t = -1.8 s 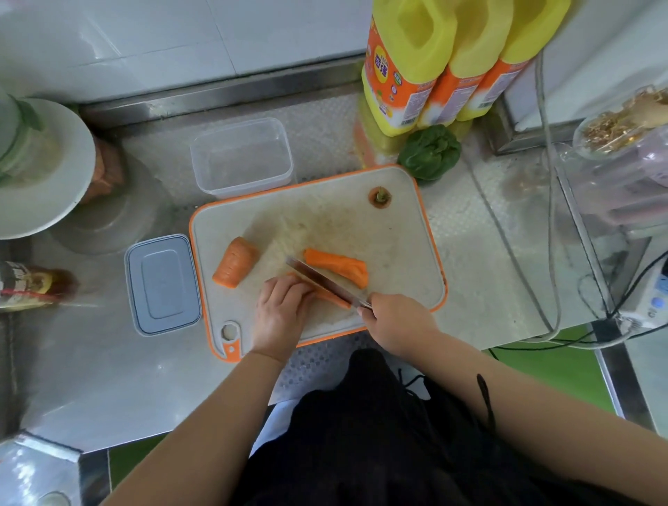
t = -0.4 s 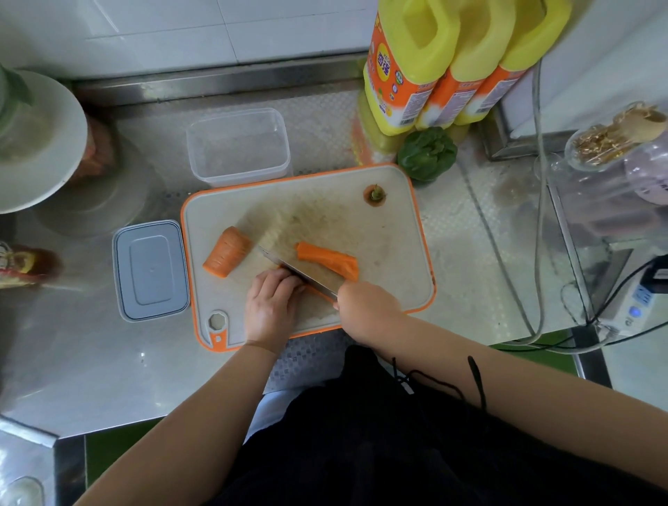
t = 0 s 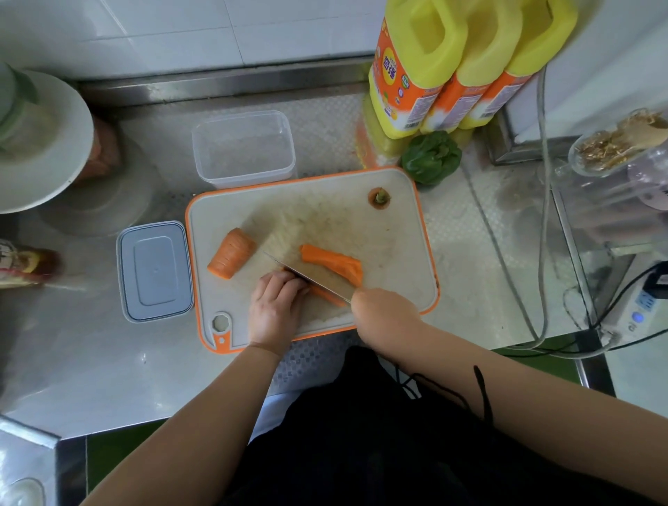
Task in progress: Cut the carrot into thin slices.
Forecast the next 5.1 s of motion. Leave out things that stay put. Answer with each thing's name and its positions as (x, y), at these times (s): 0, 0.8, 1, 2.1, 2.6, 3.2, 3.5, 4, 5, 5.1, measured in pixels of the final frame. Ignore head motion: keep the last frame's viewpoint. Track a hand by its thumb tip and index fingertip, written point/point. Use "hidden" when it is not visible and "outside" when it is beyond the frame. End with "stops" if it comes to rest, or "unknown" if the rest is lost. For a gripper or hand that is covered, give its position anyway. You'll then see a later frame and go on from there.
kitchen knife: (311, 279) (317, 280) (318, 281) (319, 287) (339, 294) (333, 288) (326, 285) (316, 277) stops
carrot slices: (333, 262) (333, 262) (333, 262) (333, 262) (348, 267) (344, 268) (331, 262) stops
left hand: (299, 283)/(299, 282) (295, 285)/(298, 281) (297, 284)/(299, 282) (293, 282)/(291, 280) (330, 283)/(326, 279) (336, 253)/(337, 255) (323, 220)/(321, 220) (306, 287)/(301, 282) (302, 282)/(300, 281) (301, 282)/(300, 281)
right hand: (375, 313)/(364, 305) (361, 318)/(354, 303) (365, 313)/(357, 304) (350, 303)/(357, 291) (351, 310)/(362, 306) (348, 303)/(363, 305) (353, 298)/(361, 303) (349, 298)/(360, 308) (349, 297)/(361, 308) (349, 295)/(361, 303)

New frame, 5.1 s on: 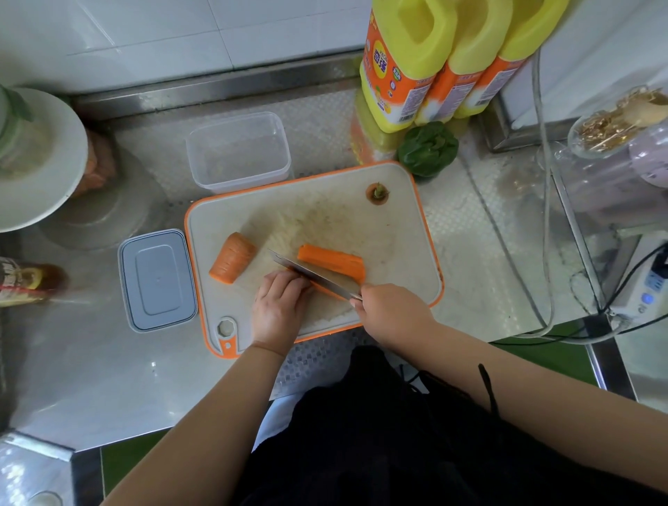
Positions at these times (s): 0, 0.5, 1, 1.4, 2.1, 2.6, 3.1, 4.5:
kitchen knife: (316, 276) (310, 272) (314, 274) (330, 277) (353, 237) (358, 237) (347, 244) (321, 279)
left hand: (304, 282)/(302, 282) (303, 281)/(302, 281) (300, 283)/(302, 281) (287, 276)/(284, 274) (292, 262)/(293, 259) (308, 263)/(310, 263) (306, 256)/(301, 250) (297, 286)/(301, 281)
right hand: (352, 293)/(365, 301) (345, 288)/(356, 294) (342, 294)/(358, 296) (362, 297)/(375, 301) (381, 273)/(392, 288) (386, 272)/(398, 290) (379, 277)/(393, 295) (353, 298)/(368, 305)

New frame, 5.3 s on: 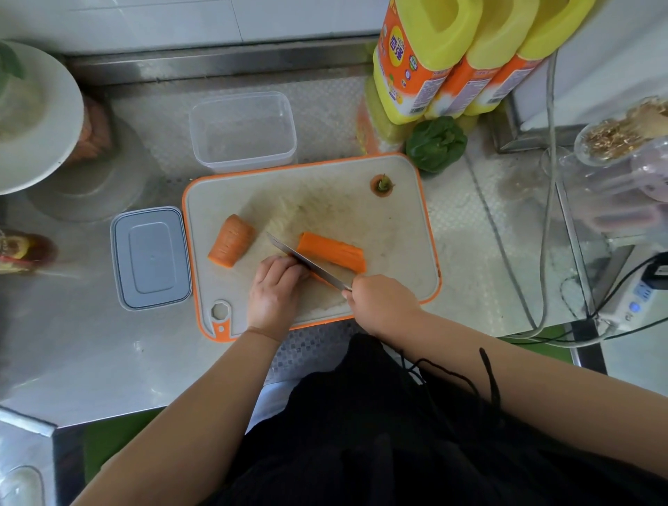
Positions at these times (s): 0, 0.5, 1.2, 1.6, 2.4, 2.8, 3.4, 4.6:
kitchen knife: (311, 264) (310, 263) (320, 271) (332, 280) (333, 281) (333, 279) (334, 278) (321, 272)
long carrot piece: (318, 278) (312, 273) (302, 266) (317, 275) (317, 275) (317, 275) (317, 275) (314, 280)
left hand: (295, 268)/(299, 268) (295, 270)/(300, 269) (297, 287)/(296, 285) (317, 239)/(311, 234) (305, 250)/(301, 242) (304, 255)/(302, 240) (313, 247)/(317, 249) (292, 277)/(298, 274)
right hand: (344, 285)/(357, 292) (351, 290)/(355, 290) (352, 289)/(362, 294) (360, 298)/(366, 299) (358, 292)/(367, 294) (365, 296)/(368, 297) (362, 294)/(369, 296) (353, 292)/(366, 296)

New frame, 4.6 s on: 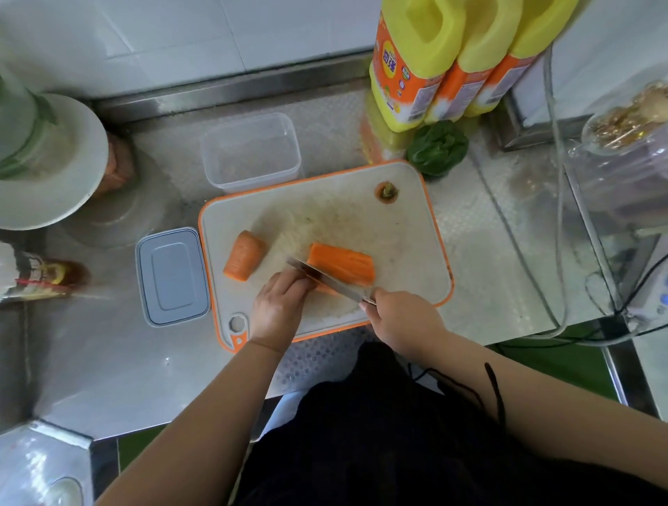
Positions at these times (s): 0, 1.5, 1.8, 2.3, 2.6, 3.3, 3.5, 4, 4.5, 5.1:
kitchen knife: (330, 281) (330, 282) (326, 265) (322, 269) (325, 277) (322, 269) (320, 268) (314, 270) (333, 282) (316, 270)
left hand: (303, 287)/(309, 284) (293, 246)/(291, 246) (320, 293)/(312, 277) (308, 293)/(306, 286) (306, 288)/(307, 282) (305, 278)/(307, 278) (303, 278)/(306, 278) (301, 278)/(307, 278) (319, 266)/(311, 265) (301, 276)/(299, 273)
right hand: (362, 298)/(376, 302) (354, 315)/(372, 310) (358, 282)/(365, 278) (355, 295)/(347, 282) (354, 297)/(373, 307) (357, 288)/(368, 296) (355, 286)/(368, 295) (345, 291)/(356, 298) stops

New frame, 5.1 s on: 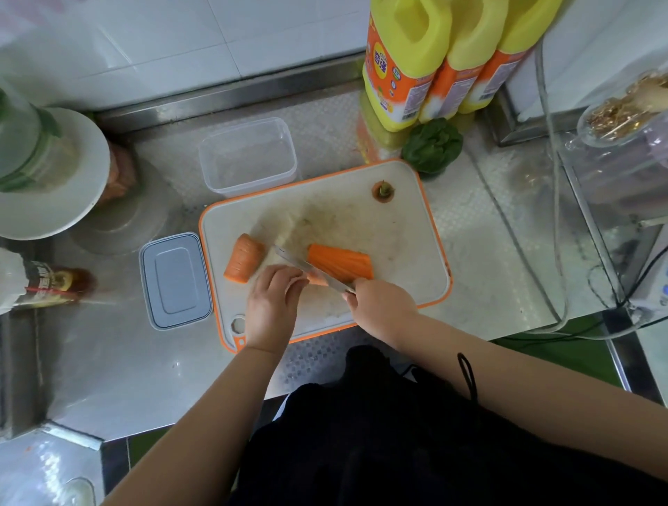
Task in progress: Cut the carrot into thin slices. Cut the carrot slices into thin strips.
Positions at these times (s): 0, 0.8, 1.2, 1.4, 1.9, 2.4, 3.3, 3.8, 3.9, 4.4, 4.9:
kitchen knife: (314, 270) (313, 268) (313, 272) (310, 273) (309, 273) (325, 243) (350, 235) (326, 264) (324, 271) (319, 277) (320, 277)
long carrot piece: (315, 280) (314, 280) hidden hidden hidden (314, 276) (326, 278) (308, 304) stops
left hand: (300, 277)/(297, 274) (299, 283)/(305, 282) (300, 281)/(307, 281) (298, 283)/(306, 281) (296, 288)/(304, 284) (303, 283)/(302, 273) (313, 284)/(318, 267) (290, 297)/(302, 287) (291, 295)/(305, 283) (294, 314)/(297, 293) (292, 301)/(300, 286)
right hand: (346, 288)/(358, 293) (349, 287)/(362, 295) (348, 291)/(355, 288) (346, 293)/(355, 297) (346, 301)/(342, 290) (359, 279)/(363, 280) (381, 273)/(375, 259) (364, 291)/(366, 300) (359, 296)/(371, 305) stops

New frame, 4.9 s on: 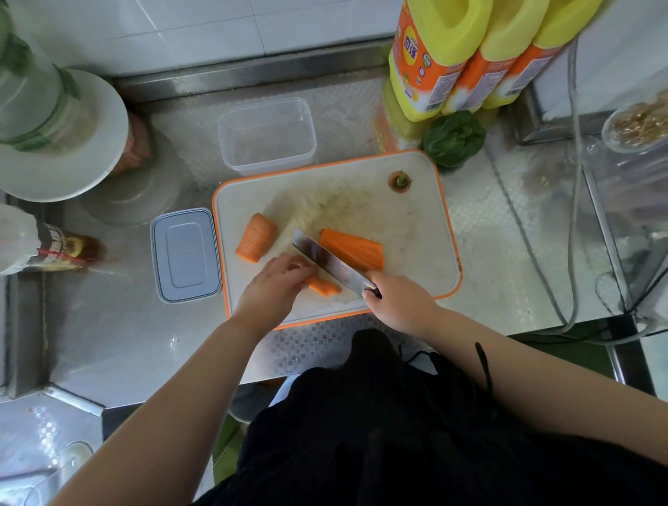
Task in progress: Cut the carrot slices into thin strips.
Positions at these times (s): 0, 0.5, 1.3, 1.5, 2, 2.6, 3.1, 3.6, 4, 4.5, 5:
kitchen knife: (332, 262) (331, 264) (326, 269) (326, 267) (328, 269) (324, 267) (326, 267) (320, 268) (319, 266) (319, 268) (311, 267)
right hand: (367, 288)/(379, 296) (364, 287)/(375, 294) (357, 289)/(369, 296) (359, 289)/(370, 296) (357, 291)/(367, 296) (356, 289)/(367, 296) (356, 291)/(370, 301) (353, 289)/(365, 300) (351, 291)/(363, 305) (349, 290)/(362, 298) (351, 291)/(358, 303)

